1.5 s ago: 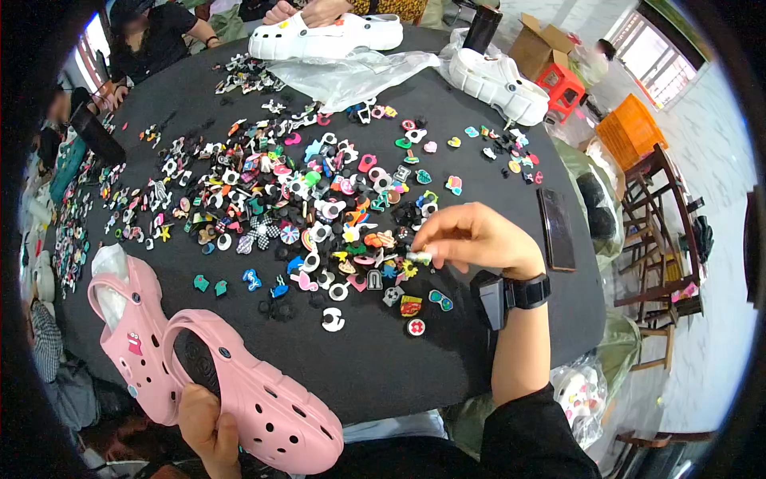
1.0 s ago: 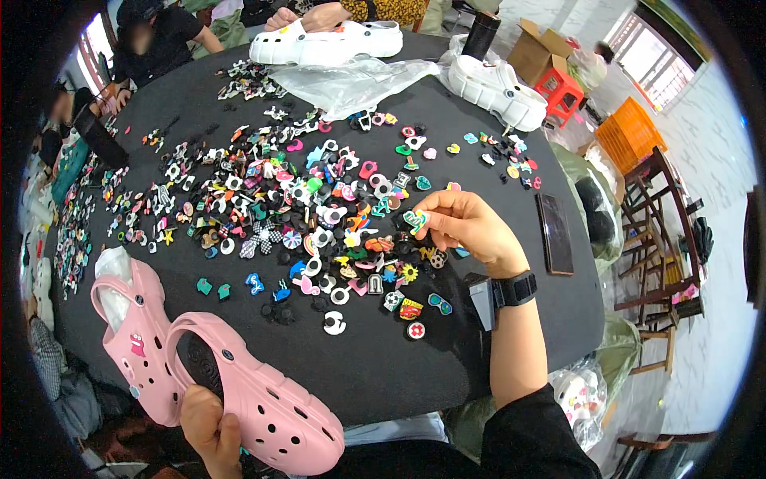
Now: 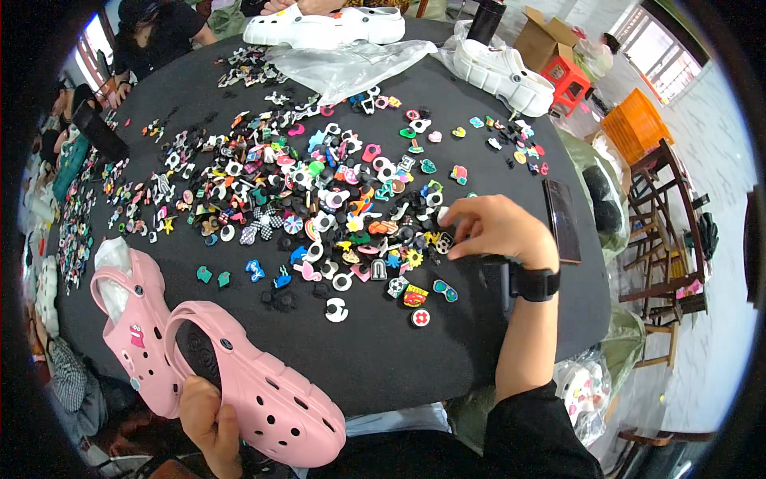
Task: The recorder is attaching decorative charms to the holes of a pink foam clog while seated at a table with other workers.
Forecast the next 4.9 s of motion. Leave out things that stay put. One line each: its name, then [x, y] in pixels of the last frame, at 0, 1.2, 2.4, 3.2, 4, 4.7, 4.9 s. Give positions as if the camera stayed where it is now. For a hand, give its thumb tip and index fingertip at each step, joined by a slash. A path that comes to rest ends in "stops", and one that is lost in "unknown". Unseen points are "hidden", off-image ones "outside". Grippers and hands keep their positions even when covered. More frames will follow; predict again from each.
yellow sunflower charm: [413, 256] hidden [388, 244] [415, 258] hidden hidden hidden
left hand: [225, 404]/[217, 408] [232, 406]/[218, 413] [230, 401]/[219, 411] [236, 405]/[218, 416] [244, 406]/[225, 420] stops
right hand: [454, 256]/[450, 229] [432, 198]/[424, 184] [401, 252]/[391, 235] [430, 261]/[424, 251] [399, 271]/[385, 257] [372, 251]/[361, 238] [370, 252]/[361, 238]

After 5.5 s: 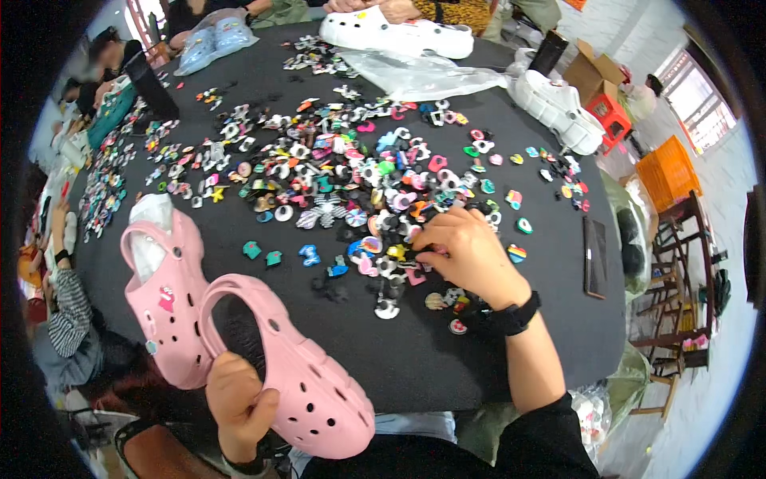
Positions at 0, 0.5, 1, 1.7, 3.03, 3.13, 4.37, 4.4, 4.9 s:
pink foam clog: [287, 363] [285, 364] [287, 365] [286, 373] [286, 378] stops
green charm with white lettering: hidden [439, 230] [489, 196] [503, 204] [415, 337] [385, 397] [316, 418] [314, 420] [305, 414]
left hand: [280, 390]/[251, 403] [283, 392]/[255, 404] [277, 392]/[252, 402] [301, 385]/[273, 398] [299, 409]/[258, 394] [300, 410]/[255, 396] [296, 392]/[258, 405] [295, 391]/[258, 405] [312, 436]/[266, 398]
right hand: [427, 257]/[424, 248] [451, 221]/[443, 212] [500, 203]/[483, 182] [505, 196]/[494, 187] [420, 341]/[403, 325] [395, 400]/[375, 390] [328, 418]/[325, 410] [329, 419]/[325, 411] [322, 421]/[329, 410]

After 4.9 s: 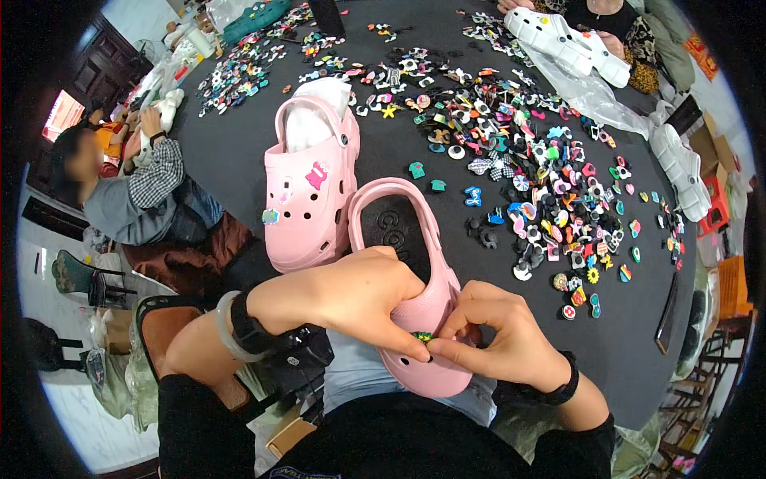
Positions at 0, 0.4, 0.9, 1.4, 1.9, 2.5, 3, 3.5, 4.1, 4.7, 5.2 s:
pink foam clog: [424, 297] [418, 295] [411, 289] [417, 287] [424, 290] [415, 292] [414, 293] [412, 291] [423, 301] [204, 203] [248, 189]
green charm with white lettering: [421, 338] [407, 334] [390, 338] [396, 341] [416, 338] [421, 337] [422, 337] [427, 331] [413, 333] [182, 222] [233, 191]
round tan charm: [560, 281] [560, 281] [560, 281] [560, 281] [554, 288] [457, 353] [452, 348] [457, 350] [457, 362] [203, 246] [246, 216]
left hand: [417, 362]/[380, 309] [404, 353]/[374, 318] [391, 354]/[370, 324] [402, 359]/[384, 321] [440, 313]/[388, 310] [445, 316]/[387, 310] [450, 317]/[400, 312] [451, 302]/[399, 300] [414, 294]/[382, 294] [187, 194]/[189, 194] [254, 158]/[260, 156]
right hand: [438, 349]/[449, 340] [586, 268]/[576, 255] [693, 255]/[683, 244] [573, 285]/[571, 269] [549, 299]/[553, 283] [454, 359]/[457, 355] [442, 355]/[459, 285] [483, 340]/[470, 281] [562, 266]/[523, 269] [560, 254]/[527, 261] [555, 261]/[525, 263]

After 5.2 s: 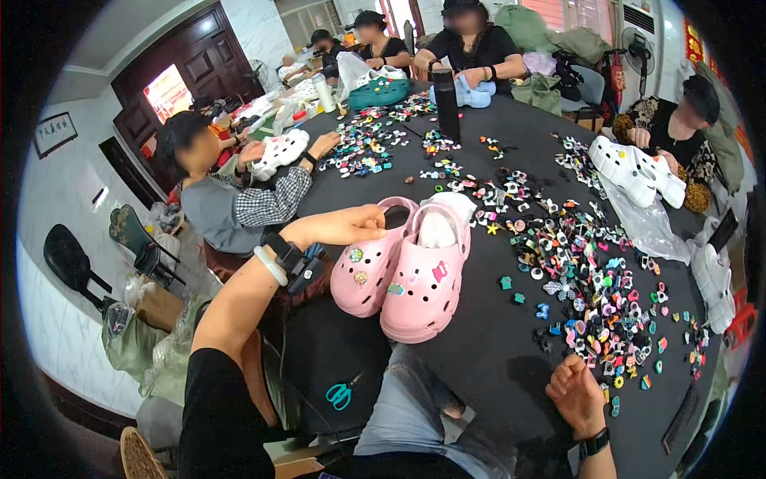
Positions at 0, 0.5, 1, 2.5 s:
pink foam clog: [369, 257] [372, 258] [346, 263] [342, 164]
pink foam clog with paper stuffing: [427, 269] [428, 269] [375, 207] [397, 215]
green charm with white lettering: [356, 254] [364, 256] [324, 248] hidden
left hand: [383, 235]/[385, 234] [424, 251]/[411, 257] [333, 195]/[349, 208] [359, 217]/[362, 202]
right hand: [591, 364]/[569, 365] [585, 366]/[565, 366] [567, 379]/[550, 372] [617, 405]/[600, 389]

